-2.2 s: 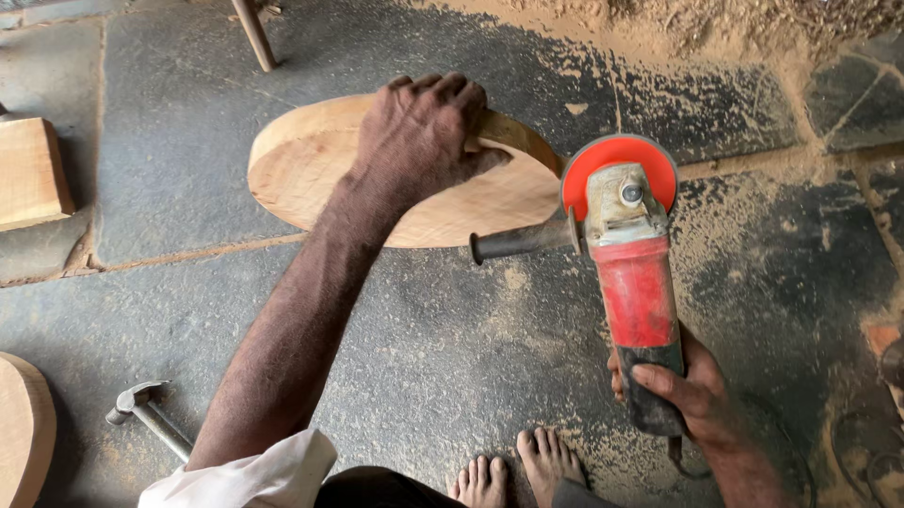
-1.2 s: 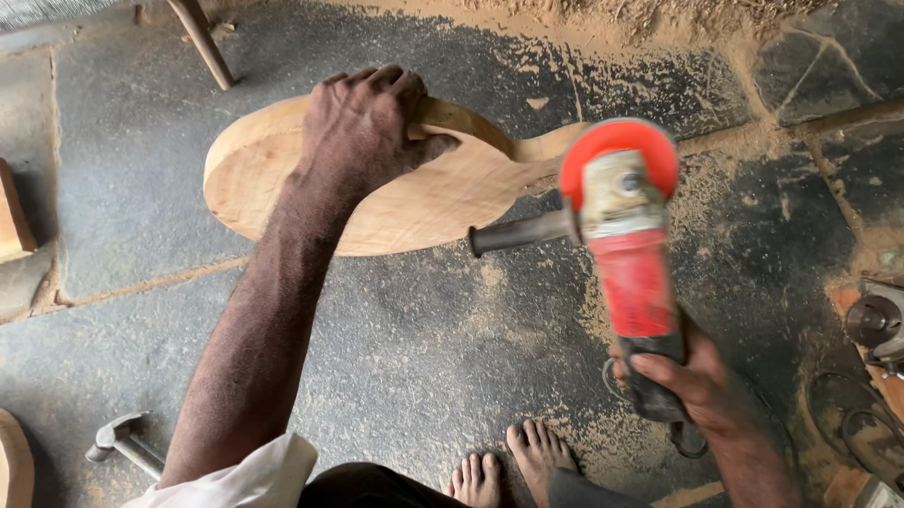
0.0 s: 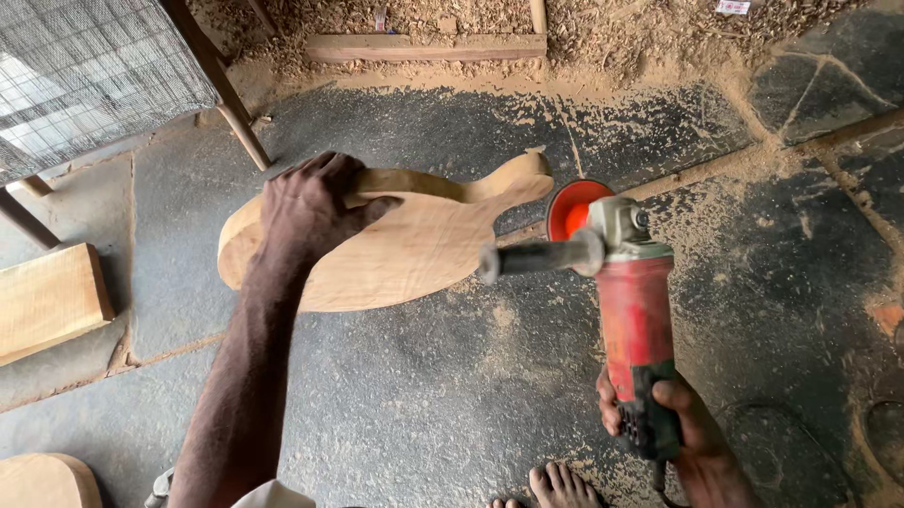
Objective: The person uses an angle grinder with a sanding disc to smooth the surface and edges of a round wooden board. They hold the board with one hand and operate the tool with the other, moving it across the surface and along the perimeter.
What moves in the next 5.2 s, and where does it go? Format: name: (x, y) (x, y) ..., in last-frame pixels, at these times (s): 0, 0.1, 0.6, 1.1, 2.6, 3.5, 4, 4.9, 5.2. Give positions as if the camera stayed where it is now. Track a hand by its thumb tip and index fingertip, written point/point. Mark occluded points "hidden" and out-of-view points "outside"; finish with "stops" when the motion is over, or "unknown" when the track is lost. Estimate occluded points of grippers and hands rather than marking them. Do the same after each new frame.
round wooden board with handle: (364, 240) (357, 240) (343, 250) (333, 253) (332, 236) (365, 243) stops
red angle grinder with sanding disc: (634, 301) (622, 297) (545, 263) (605, 293) (679, 299) (561, 338) (562, 334) (565, 325) (554, 327)
left hand: (392, 210)/(359, 181) (383, 212)/(345, 180) (363, 219)/(323, 188) (328, 224)/(282, 200) (337, 277)/(315, 251) (378, 321)/(376, 291) (381, 321)/(378, 290) stops
right hand: (658, 385)/(605, 364) (639, 386)/(602, 368) (568, 358)/(553, 323) (643, 376)/(570, 341) (709, 394)/(658, 375) (598, 396)/(579, 384) (594, 381)/(580, 369) stops

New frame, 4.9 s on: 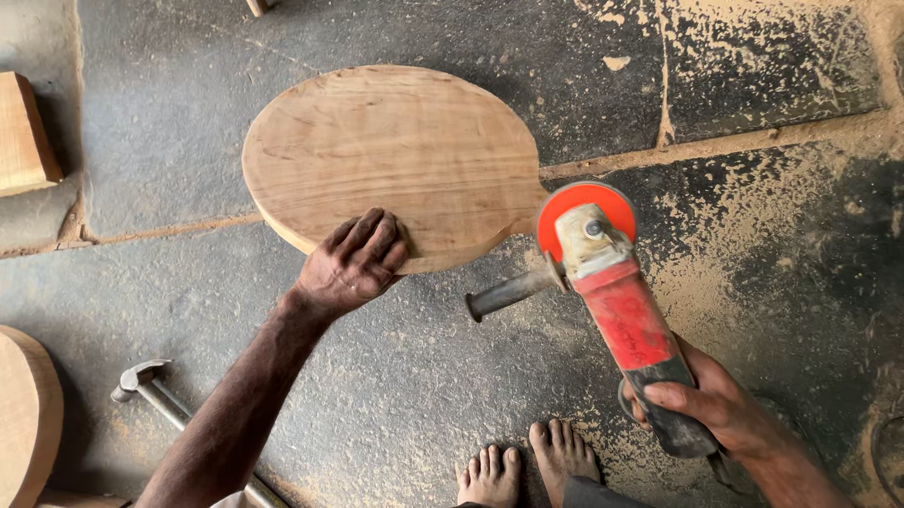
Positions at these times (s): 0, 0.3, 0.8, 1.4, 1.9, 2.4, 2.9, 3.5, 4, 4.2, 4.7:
round wooden board with handle: (391, 167) (388, 171) (391, 169) (382, 165) (396, 171) (391, 168) (406, 174) (412, 174) (407, 182) (413, 185) (424, 182)
red angle grinder with sanding disc: (623, 309) (609, 309) (611, 309) (613, 329) (623, 322) (648, 345) (699, 353) (651, 348) (638, 348) (640, 345) (621, 310)
left hand: (400, 267)/(400, 234) (401, 273)/(401, 236) (402, 272)/(404, 235) (410, 266)/(406, 234) (414, 268)/(414, 242) (412, 273)/(408, 240) (404, 276)/(402, 239) (413, 274)/(413, 243) (415, 275)/(409, 241) (413, 285)/(414, 254) (437, 299)/(441, 259)
right hand: (655, 387)/(630, 355) (652, 391)/(627, 355) (646, 394)/(626, 358) (649, 417)/(639, 375) (648, 403)/(633, 376) (680, 435)/(647, 410) (730, 430)/(672, 412) (685, 426)/(627, 408) (667, 433)/(628, 406) (663, 419)/(626, 408) (655, 385)/(612, 386)

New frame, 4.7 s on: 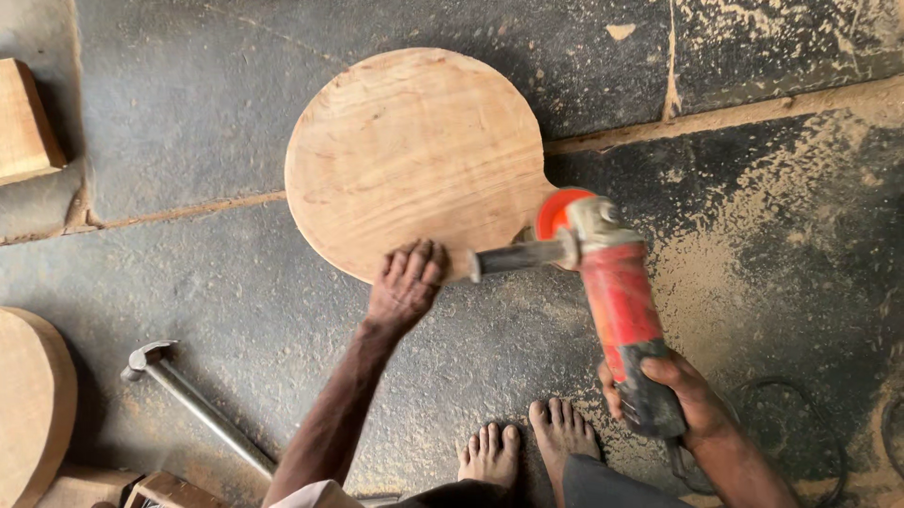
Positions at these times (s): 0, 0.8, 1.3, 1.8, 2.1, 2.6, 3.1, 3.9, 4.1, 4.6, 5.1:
round wooden board with handle: (415, 165) (445, 172) stops
red angle grinder with sanding disc: (619, 291) (613, 269) (579, 328) (539, 337) (531, 209) (530, 104) (470, 52) (528, 114) (493, 75) (307, 133) (318, 281)
left hand: (436, 284)/(437, 243) (449, 318)/(417, 260) (495, 311)/(467, 276) (456, 330)/(433, 322) (427, 236)/(393, 206) (466, 285)/(432, 231) (477, 285)/(444, 236) (474, 287)/(441, 236) (462, 301)/(435, 249) (382, 372)/(327, 339) (303, 364)/(248, 353)
right hand: (652, 367)/(611, 366) (624, 333)/(585, 333) (596, 388)/(564, 387) (567, 392)/(549, 369) (551, 265)/(531, 266) (543, 141)/(519, 159) (467, 79)/(453, 99) (524, 150)/(498, 163) (493, 110)/(474, 129) (309, 158)/(320, 171) (344, 312)/(357, 310)

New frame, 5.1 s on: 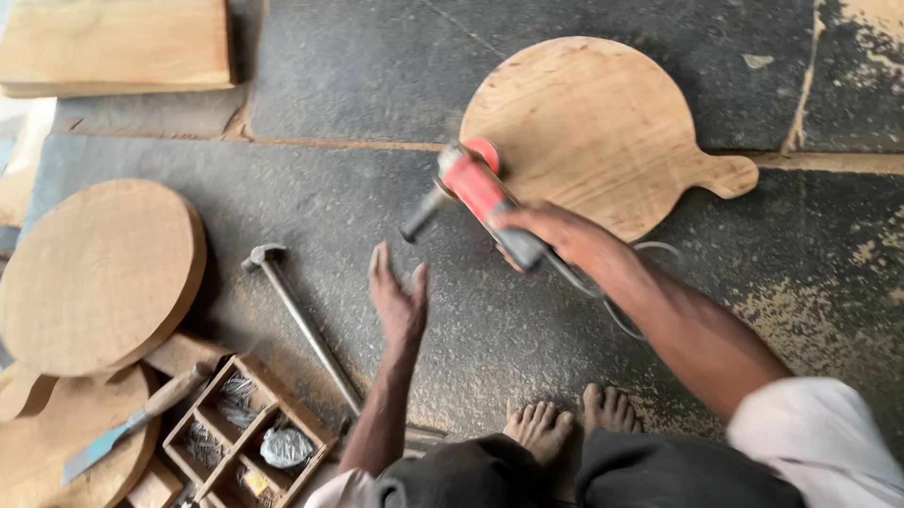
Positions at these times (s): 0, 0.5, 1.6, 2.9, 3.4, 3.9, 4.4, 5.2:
round wooden board with handle: (581, 145) (581, 145) (581, 145) (631, 141) (624, 134) stops
red angle grinder with sanding disc: (479, 190) (627, 330) (776, 350) (664, 355) (673, 281) (652, 249) (632, 193) (569, 126)
left hand: (426, 269)/(384, 245) (564, 332)/(552, 315) (562, 183)/(554, 169) (533, 226)/(519, 180) (529, 294)/(518, 275) (568, 248)/(558, 214) (540, 193)/(535, 195) (500, 129)/(481, 138)
right hand: (497, 221)/(497, 230) (658, 387)/(648, 344) (784, 416)/(753, 400) (681, 411)/(650, 400) (687, 334)/(660, 322) (670, 304)/(647, 302) (657, 231)/(639, 236) (590, 155)/(578, 162)

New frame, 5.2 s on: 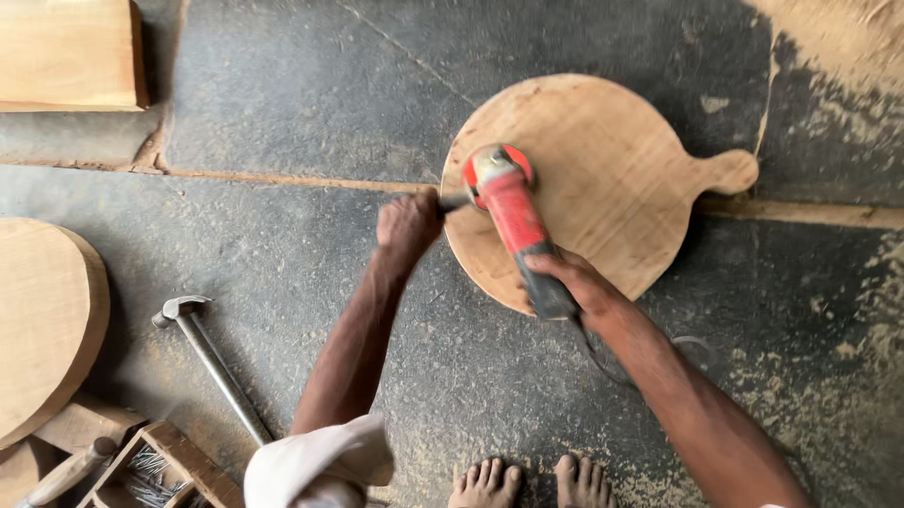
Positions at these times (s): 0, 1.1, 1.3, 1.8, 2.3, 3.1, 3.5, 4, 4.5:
round wooden board with handle: (569, 193) (569, 193) (569, 193) (569, 193) (569, 193) (546, 197) (635, 288) (718, 310) (718, 310)
red angle grinder with sanding disc: (514, 214) (655, 319) (693, 319) (626, 192) (713, 247) (823, 373) (771, 349) (683, 292) (625, 287)
left hand: (445, 207)/(426, 215) (540, 488)/(540, 461) (533, 472)/(533, 450) (555, 492)/(549, 464) (583, 253)/(580, 194) (503, 145)/(477, 100) (568, 374)/(540, 325) (586, 272)/(556, 217) (542, 263)/(523, 248)
right hand: (533, 261)/(523, 258) (666, 375)/(644, 365) (700, 374)/(676, 360) (625, 234)/(609, 237) (718, 300)/(690, 293) (826, 434)/(777, 419) (761, 415)/(716, 408) (687, 346)/(664, 342) (632, 339)/(615, 345)

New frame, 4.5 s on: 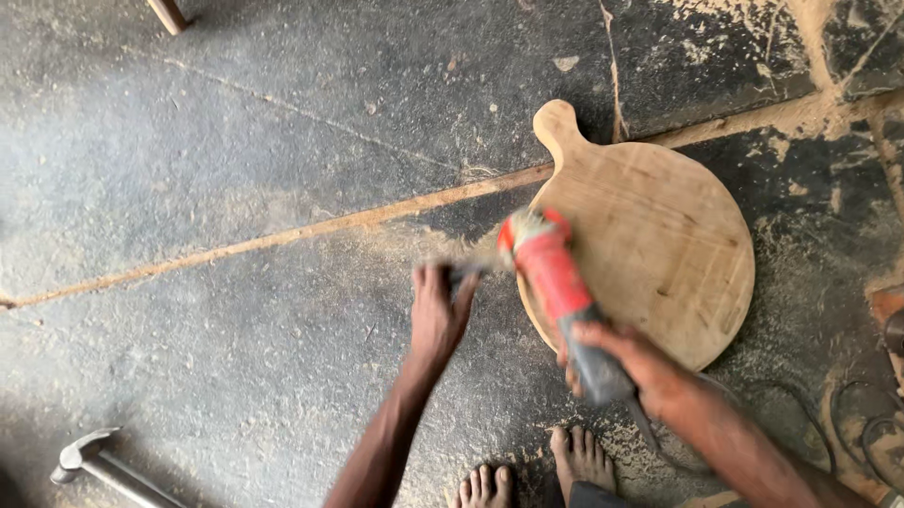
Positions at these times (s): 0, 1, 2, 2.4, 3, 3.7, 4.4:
round wooden board with handle: (636, 260) (636, 260) (636, 260) (607, 267) (562, 199) (491, 239) (492, 160)
red angle grinder with sanding disc: (557, 279) (577, 382) (661, 320) (801, 409) (791, 376) (754, 330) (652, 249)
left hand: (472, 280)/(448, 269) (506, 397)/(487, 385) (495, 258)/(484, 254) (536, 238)/(518, 243) (526, 182)/(477, 185) outside outside
right hand: (580, 332)/(565, 339) (614, 453)/(602, 417) (678, 383)/(654, 374) (810, 493)/(752, 451) (799, 461)/(741, 422) (758, 414)/(706, 375) (690, 360)/(626, 331)

